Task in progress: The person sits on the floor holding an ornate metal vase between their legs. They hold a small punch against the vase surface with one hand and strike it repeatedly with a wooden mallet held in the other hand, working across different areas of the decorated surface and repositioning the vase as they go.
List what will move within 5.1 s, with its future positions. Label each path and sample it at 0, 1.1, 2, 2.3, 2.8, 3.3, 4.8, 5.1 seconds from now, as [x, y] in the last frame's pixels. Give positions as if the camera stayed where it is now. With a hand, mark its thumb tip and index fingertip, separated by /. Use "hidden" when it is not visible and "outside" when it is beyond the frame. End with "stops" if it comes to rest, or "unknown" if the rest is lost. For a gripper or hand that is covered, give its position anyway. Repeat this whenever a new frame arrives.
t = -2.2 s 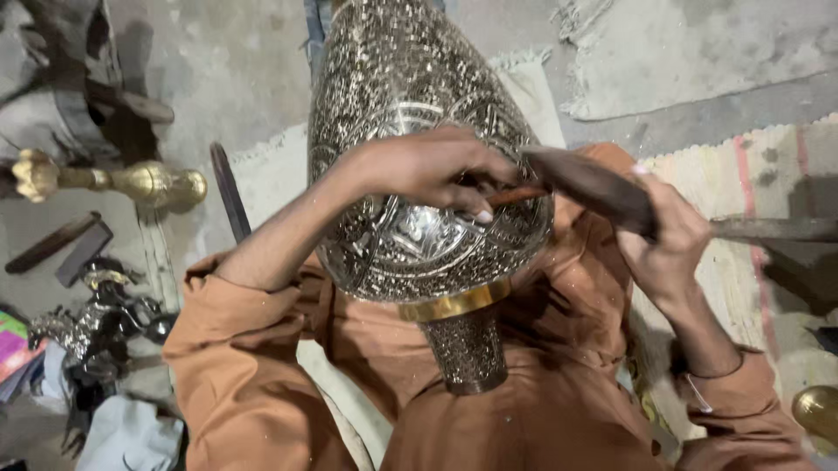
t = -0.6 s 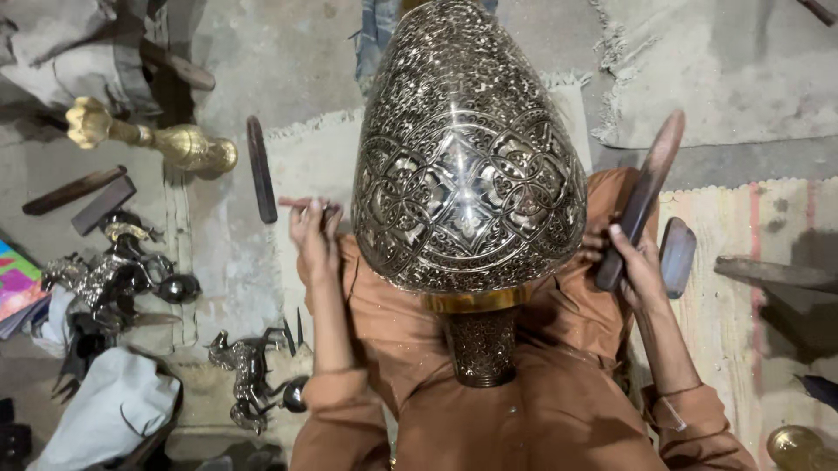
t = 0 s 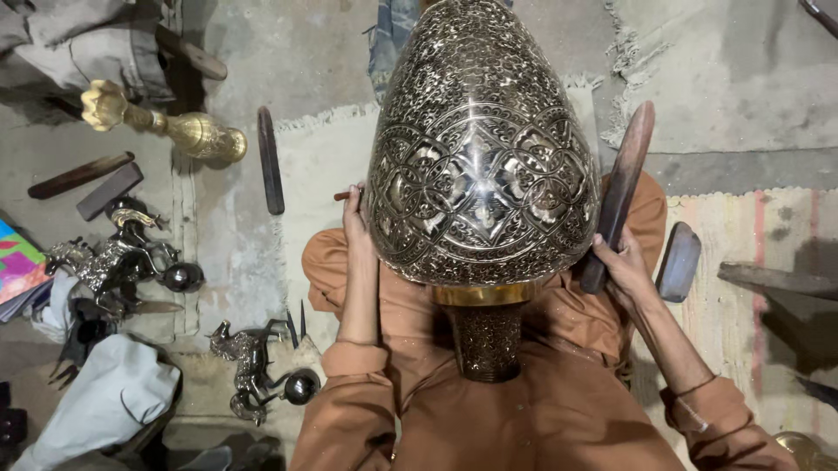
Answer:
small reddish punch: [346, 196] [342, 179] [461, 195] [468, 198] [458, 196] [458, 196] [475, 194] [478, 189]
long wooden mallet stick: [619, 196] [608, 225] [653, 131] [606, 107] [469, 100] [510, 74] [556, 126] [551, 113]
left hand: [348, 164]/[364, 160] [350, 161]/[352, 161] [481, 206]/[470, 184] [489, 207]/[484, 201] [480, 206]/[476, 205] [481, 207]/[476, 204] [491, 206]/[487, 196] [492, 205]/[490, 172]
right hand: [585, 222]/[586, 205] [579, 253]/[578, 230] [754, 186]/[740, 111] [755, 85]/[695, 49] [586, 111]/[533, 57] [650, 99]/[564, 71] [651, 126]/[619, 65] [670, 127]/[642, 76]

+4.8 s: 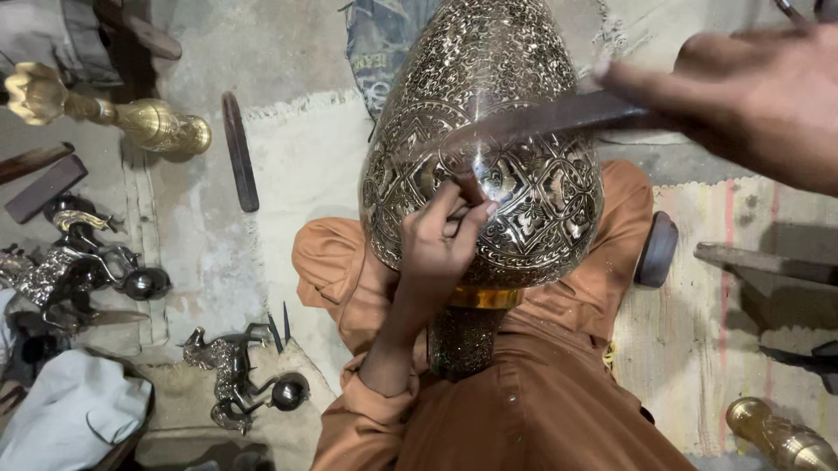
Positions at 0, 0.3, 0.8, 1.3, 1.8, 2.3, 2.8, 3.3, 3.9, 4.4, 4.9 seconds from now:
small reddish punch: [471, 191] [474, 185] [480, 177] [483, 178] [484, 182] [487, 183] [488, 183] [490, 187] [485, 184] stops
long wooden mallet stick: [557, 122] [547, 105] [638, 51] [733, 28] [564, 112] [627, 68] [706, 55] [703, 59] [597, 124] [654, 69] [736, 51]
left hand: [489, 203]/[483, 192] [490, 202]/[486, 167] [491, 202]/[490, 171] [490, 202]/[490, 159] [495, 204]/[495, 162] [494, 207]/[496, 165] [495, 210]/[496, 171] [497, 212]/[503, 165] [492, 211]/[494, 176] [490, 210]/[490, 175] [485, 214]/[484, 168]
right hand: [652, 123]/[625, 61] [664, 123]/[642, 71] [659, 108]/[667, 39] [668, 91]/[693, 74] [694, 126]/[657, 69] [659, 145]/[681, 84] [664, 144]/[687, 75] [667, 144]/[695, 60] [634, 164]/[634, 99] [658, 153]/[680, 68] [661, 128]/[705, 34]

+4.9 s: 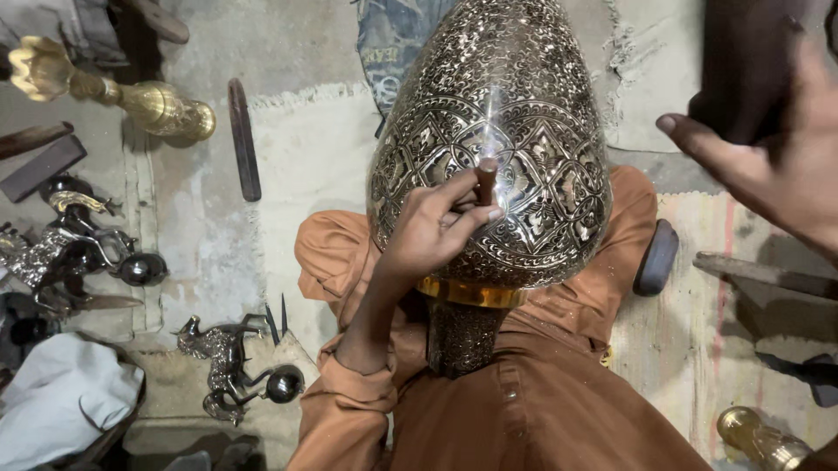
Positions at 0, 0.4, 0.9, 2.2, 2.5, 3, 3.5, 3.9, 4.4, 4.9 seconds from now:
small reddish punch: [486, 183] [484, 191] [481, 192] [475, 203] [473, 200] [470, 202] [469, 202] [474, 208] [311, 130] hidden
long wooden mallet stick: [749, 63] [576, 130] [687, 74] [537, 158] [592, 73] [527, 142] [594, 92] [637, 71] [714, 76] [607, 110]
left hand: [490, 213]/[492, 168] [493, 219]/[493, 188] [491, 215]/[490, 179] [486, 219]/[488, 181] [484, 222]/[483, 192] [479, 221]/[483, 207] [474, 225]/[477, 204] [470, 231]/[478, 208] [334, 112]/[322, 104] [385, 107]/[419, 117]
right hand: [670, 136]/[720, 44] [645, 167]/[637, 103] [659, 161]/[662, 84] [663, 161]/[635, 114] [638, 169]/[631, 97] [638, 152]/[595, 107] [622, 157]/[612, 79] [619, 175]/[602, 114] [663, 113]/[672, 97] [598, 123]/[573, 121]

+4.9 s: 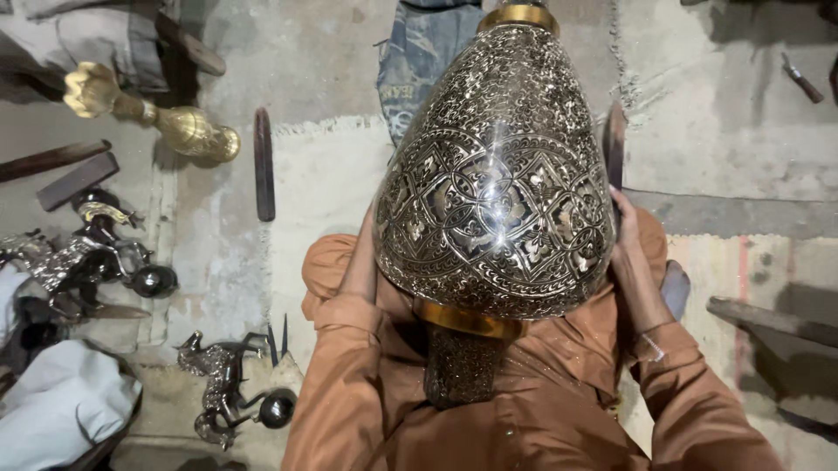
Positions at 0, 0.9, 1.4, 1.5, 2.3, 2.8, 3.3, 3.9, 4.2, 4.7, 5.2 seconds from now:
small reddish punch: hidden hidden [306, 214] [300, 245] [482, 226] [520, 238] [516, 218] [518, 215] [520, 214] [528, 218] [532, 220]
long wooden mallet stick: [614, 150] [637, 161] [649, 166] [659, 182] [751, 196] [675, 198] [786, 150] [748, 156] [691, 197] [788, 198] [769, 179]
left hand: [400, 140]/[432, 150] [391, 157]/[431, 165] [324, 209]/[306, 197] [312, 233]/[294, 224] [483, 251]/[496, 212] [513, 258]/[539, 227] [509, 244]/[534, 203] [506, 239]/[538, 198] [504, 240]/[532, 207] [512, 242]/[544, 203] [512, 252]/[547, 213]
right hand: [606, 163]/[581, 160] [591, 155]/[571, 164] [626, 189]/[633, 173] [637, 209]/[644, 197] [682, 287]/[704, 257] [700, 275]/[726, 206] [711, 230]/[755, 157] [679, 232]/[713, 178] [665, 232]/[702, 170] [690, 221]/[761, 154] [685, 234]/[730, 201]

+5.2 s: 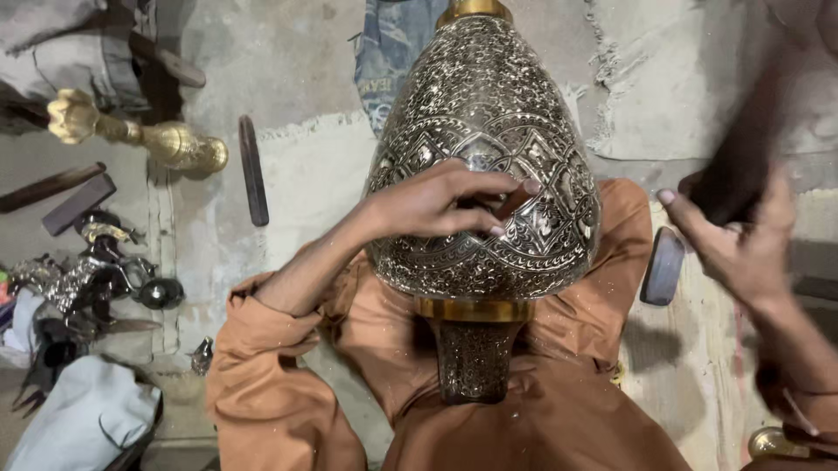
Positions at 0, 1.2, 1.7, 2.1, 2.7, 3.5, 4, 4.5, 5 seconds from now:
long wooden mallet stick: [749, 137] [590, 190] [640, 168] [587, 174] [755, 119] [585, 166] [649, 155] [719, 140] [644, 182]
left hand: [499, 235]/[531, 193] [492, 232]/[503, 222] [494, 230]/[526, 192] [493, 228]/[525, 192] [490, 224]/[517, 185] [494, 221]/[512, 194] [492, 225]/[525, 187] [490, 230]/[528, 193] [494, 230]/[534, 198]
right hand: [669, 201]/[712, 164] [660, 206]/[683, 177] [650, 206]/[695, 143] [655, 211]/[678, 156] [667, 184]/[716, 124] [650, 192]/[677, 129] [637, 193]/[668, 139] [661, 194]/[720, 142] [662, 221]/[725, 162]

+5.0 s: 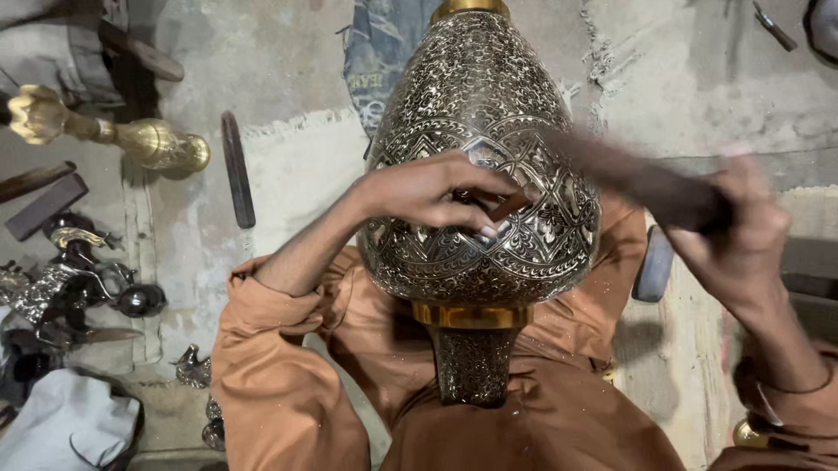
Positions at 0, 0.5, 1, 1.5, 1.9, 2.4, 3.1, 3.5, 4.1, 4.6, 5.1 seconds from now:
long wooden mallet stick: [638, 181] [613, 193] [714, 143] [690, 157] [745, 159] [762, 157] [652, 169] [676, 190] [606, 170] [749, 179] [630, 176]
right hand: [655, 220]/[718, 162] [671, 220]/[696, 181] [699, 207]/[740, 180] [678, 199]/[744, 141] [652, 206]/[682, 189] [668, 194]/[727, 143] [640, 214]/[662, 169] [646, 212]/[678, 154] [666, 202]/[695, 172] [678, 180]/[694, 192] [662, 209]/[706, 159]

